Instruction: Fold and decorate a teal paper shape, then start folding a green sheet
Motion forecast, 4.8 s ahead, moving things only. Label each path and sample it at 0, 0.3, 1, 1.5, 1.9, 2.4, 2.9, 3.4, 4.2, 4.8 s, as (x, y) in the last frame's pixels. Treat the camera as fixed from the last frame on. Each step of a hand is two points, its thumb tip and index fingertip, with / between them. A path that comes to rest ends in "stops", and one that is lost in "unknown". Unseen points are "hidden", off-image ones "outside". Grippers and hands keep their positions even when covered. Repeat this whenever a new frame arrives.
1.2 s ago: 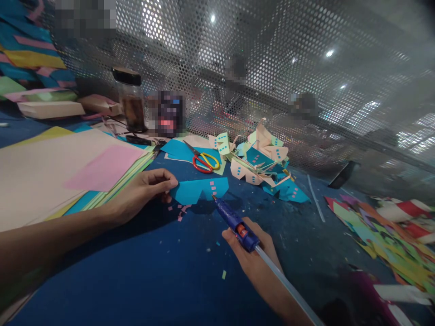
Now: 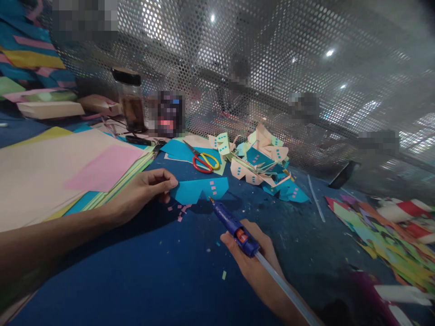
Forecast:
blue hot glue gun: (236, 229) (233, 232) (225, 214) (217, 222) (215, 220) (214, 218) (214, 218) (214, 218) (214, 218) (218, 219)
right hand: (225, 234)/(234, 244) (222, 238)/(232, 248) (210, 225)/(216, 226) (205, 232)/(211, 238) (203, 226)/(216, 238) (202, 225)/(215, 236) (203, 225)/(217, 236) stops

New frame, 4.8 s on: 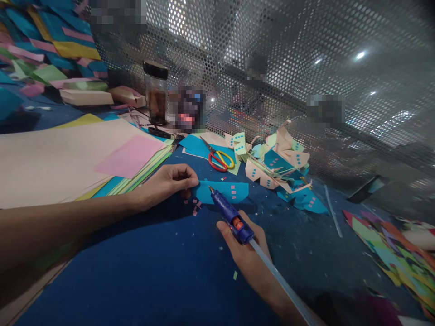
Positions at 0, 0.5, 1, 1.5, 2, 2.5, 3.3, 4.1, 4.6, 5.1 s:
teal folded paper shape: (222, 189) (222, 186) (215, 174) (215, 176) (215, 176) (215, 177) (215, 176) (215, 177) (217, 180) (220, 184)
blue hot glue gun: (233, 217) (238, 216) (225, 221) (212, 219) (210, 219) (217, 222) (221, 219) (222, 218) (233, 217) (234, 213)
left hand: (201, 181)/(194, 185) (201, 180)/(194, 184) (195, 169)/(191, 173) (197, 171)/(191, 174) (196, 171)/(191, 174) (196, 172)/(192, 175) (196, 172)/(192, 175) (196, 172)/(192, 174) (198, 174)/(193, 178) (200, 179)/(195, 181)
right hand: (221, 222)/(232, 235) (223, 224)/(228, 233) (214, 231)/(221, 240) (206, 230)/(213, 233) (204, 230)/(212, 234) (209, 230)/(216, 237) (215, 227)/(220, 232) (216, 228)/(222, 236) (221, 223)/(227, 234) (222, 219)/(228, 230)

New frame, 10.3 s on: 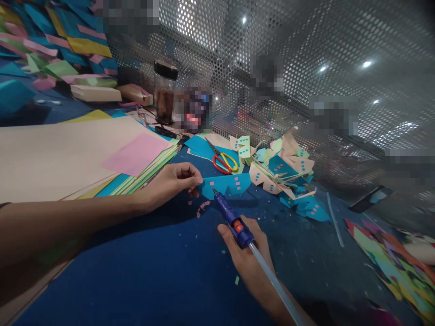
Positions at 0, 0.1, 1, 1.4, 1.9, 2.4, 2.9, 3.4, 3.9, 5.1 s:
teal folded paper shape: (225, 184) (225, 184) (220, 172) (213, 164) (212, 162) (210, 156) (208, 154) (208, 155) (208, 155) (210, 159)
blue hot glue gun: (235, 221) (235, 221) (247, 216) (251, 209) (251, 210) (235, 192) (226, 194) (222, 196) (222, 200) (234, 228)
tiny pink paper square: (211, 184) (211, 184) (207, 172) (202, 163) (200, 161) (198, 157) (197, 155) (197, 156) stops
left hand: (207, 180)/(200, 182) (207, 181)/(200, 183) (202, 171)/(195, 173) (196, 164)/(190, 166) (194, 162)/(189, 164) (193, 158)/(186, 160) stops
right hand: (223, 225)/(229, 233) (223, 226)/(229, 234) (230, 224)/(232, 231) (236, 215)/(240, 230) (235, 220)/(236, 235) (219, 199)/(218, 219) (210, 204)/(211, 223) (208, 208)/(209, 224) (208, 212)/(209, 225) (222, 240)/(233, 259)

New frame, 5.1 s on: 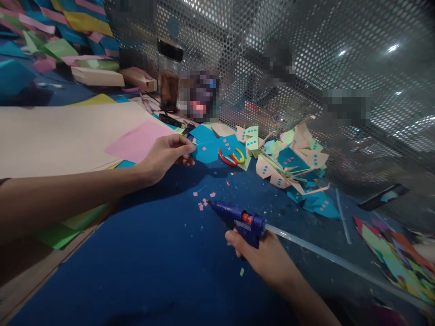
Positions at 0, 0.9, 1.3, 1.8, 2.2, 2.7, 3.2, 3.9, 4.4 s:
teal folded paper shape: (216, 149) (217, 148) (217, 148) (219, 151) (227, 166) (233, 174) (232, 183) (231, 188) (231, 189)
blue hot glue gun: (239, 220) (233, 222) (232, 222) (240, 220) (250, 220) (247, 220) (241, 226) stops
tiny pink paper square: (204, 149) (205, 149) (204, 149) (206, 152) (214, 164) (217, 173) (217, 178) (216, 181) (216, 182)
tiny pink paper square: hidden hidden hidden (208, 197) (216, 185) (219, 182) (216, 186) stops
left hand: (199, 148)/(192, 150) (199, 149)/(192, 150) (199, 149)/(192, 150) (201, 151)/(194, 153) (208, 161)/(201, 164) (212, 169)/(203, 171) (212, 172)/(204, 174) stops
right hand: (227, 232)/(237, 251) (225, 236)/(231, 244) (225, 234)/(231, 244) (228, 230)/(234, 241) (235, 225)/(238, 235) (234, 222)/(245, 239) (241, 232)/(242, 233) (244, 230)/(241, 233) (245, 229)/(242, 233)

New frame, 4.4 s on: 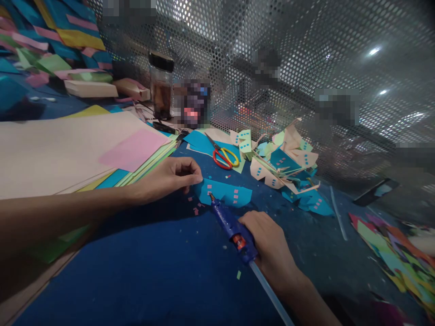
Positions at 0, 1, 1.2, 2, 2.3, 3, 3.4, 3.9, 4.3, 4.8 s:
right hand: (240, 232)/(237, 236) (240, 231)/(236, 233) (240, 232)/(237, 233) (234, 232)/(239, 237) (234, 232)/(238, 238) (239, 232)/(241, 240) stops

